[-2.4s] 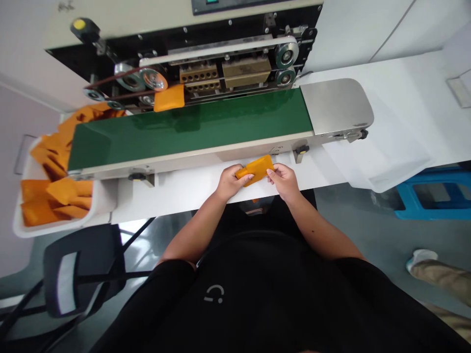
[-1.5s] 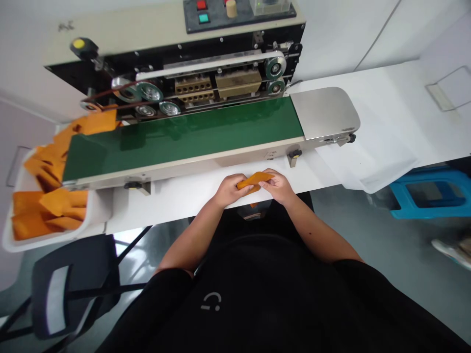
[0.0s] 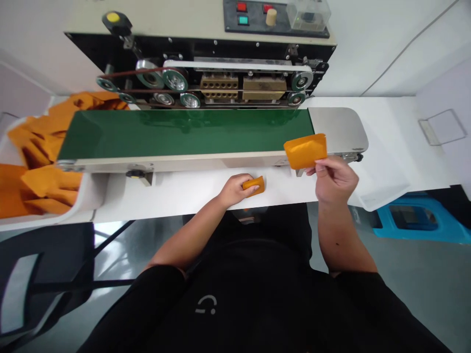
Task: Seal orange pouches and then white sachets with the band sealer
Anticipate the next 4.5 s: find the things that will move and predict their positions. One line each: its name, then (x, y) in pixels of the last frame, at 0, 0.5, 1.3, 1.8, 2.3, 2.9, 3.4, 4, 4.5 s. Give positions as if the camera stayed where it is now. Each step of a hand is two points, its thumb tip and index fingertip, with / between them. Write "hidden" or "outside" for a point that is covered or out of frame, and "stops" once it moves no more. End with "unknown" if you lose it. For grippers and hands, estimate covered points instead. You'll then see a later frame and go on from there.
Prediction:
orange pouch: (305, 151) (329, 104) (288, 101) (252, 101) (252, 101) (252, 101) (252, 101) (252, 101) hidden
left hand: (258, 187)/(252, 188) (257, 187)/(253, 188) (257, 186)/(252, 187) (257, 186)/(251, 186) (256, 185)/(251, 186) (260, 188)/(259, 184) (259, 185)/(258, 180) (257, 183)/(254, 181) (255, 181)/(252, 177)
right hand: (315, 165)/(315, 164) (339, 115)/(338, 110) (305, 109)/(304, 107) unknown

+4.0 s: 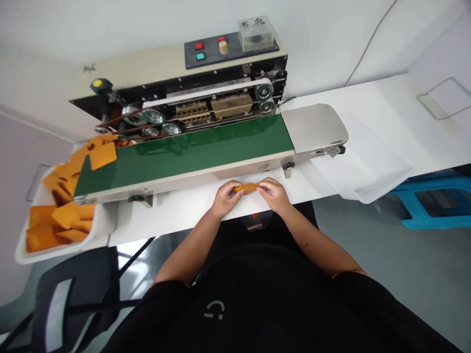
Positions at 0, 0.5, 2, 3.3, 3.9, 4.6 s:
orange pouch: (248, 187) (249, 187) (295, 117) (288, 107) (260, 112) (218, 120)
right hand: (258, 189)/(256, 189) (259, 192)/(257, 186) (309, 120)/(312, 125) (296, 118)/(303, 105) (272, 113)/(284, 111) (271, 206)/(271, 209)

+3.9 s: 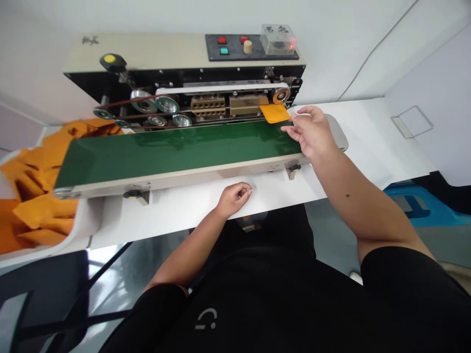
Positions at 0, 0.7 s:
orange pouch: (275, 113) (233, 117)
right hand: (290, 115)/(299, 114) (281, 205)/(279, 208)

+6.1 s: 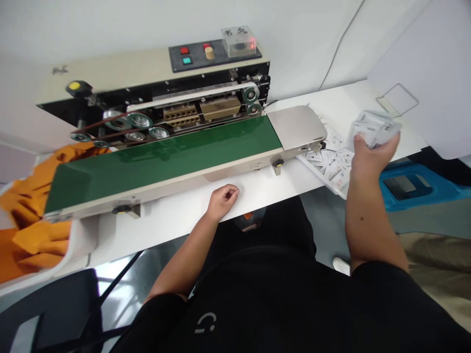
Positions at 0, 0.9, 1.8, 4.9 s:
stack of white sachets: (374, 131) (248, 188) stops
left hand: (237, 193)/(237, 193) (241, 195)/(242, 185) (243, 196)/(240, 180) (244, 197)/(244, 185)
right hand: (355, 143)/(390, 130) (253, 191)/(251, 178) (248, 192)/(247, 182) unknown

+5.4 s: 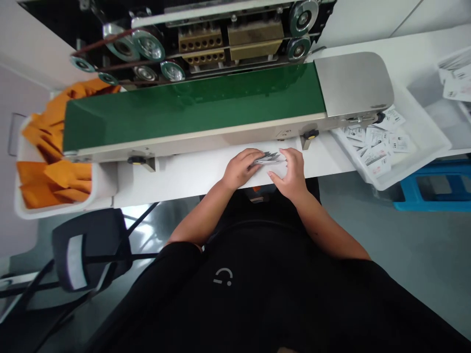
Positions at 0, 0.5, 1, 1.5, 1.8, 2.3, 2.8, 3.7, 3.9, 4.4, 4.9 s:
white sachet with red print: hidden (274, 158) (291, 146) (298, 151) (319, 101) (319, 50) (284, 57) (50, 111) stops
white sachet with red print: hidden hidden hidden hidden hidden hidden hidden hidden hidden (270, 156) (302, 138)
right hand: (271, 172)/(275, 156) (279, 160)/(284, 157) (290, 154)/(297, 151) (304, 149)/(306, 143) (323, 99)/(322, 95) (326, 60)/(332, 50) (297, 47)/(310, 52) (275, 159)/(275, 158) (276, 159)/(277, 158) (275, 159)/(276, 156) (303, 147)/(316, 130)

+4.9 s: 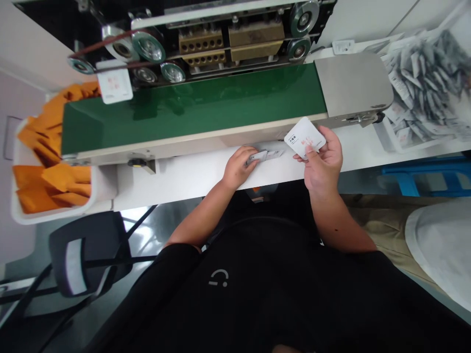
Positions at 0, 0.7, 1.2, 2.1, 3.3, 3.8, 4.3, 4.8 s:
white sachet with red print: (305, 138) (330, 48) (287, 54) (215, 67) (215, 67) (215, 67) (215, 67) hidden
white sachet with red print: hidden hidden hidden (276, 154) (327, 62) (322, 46) (283, 54) (283, 54)
right hand: (306, 147)/(318, 130) (332, 69)/(338, 56) (308, 58)/(317, 52) (279, 158)/(284, 149) (325, 85)/(330, 59) (324, 67)/(332, 51) (321, 82)/(328, 83) (273, 160)/(275, 162)

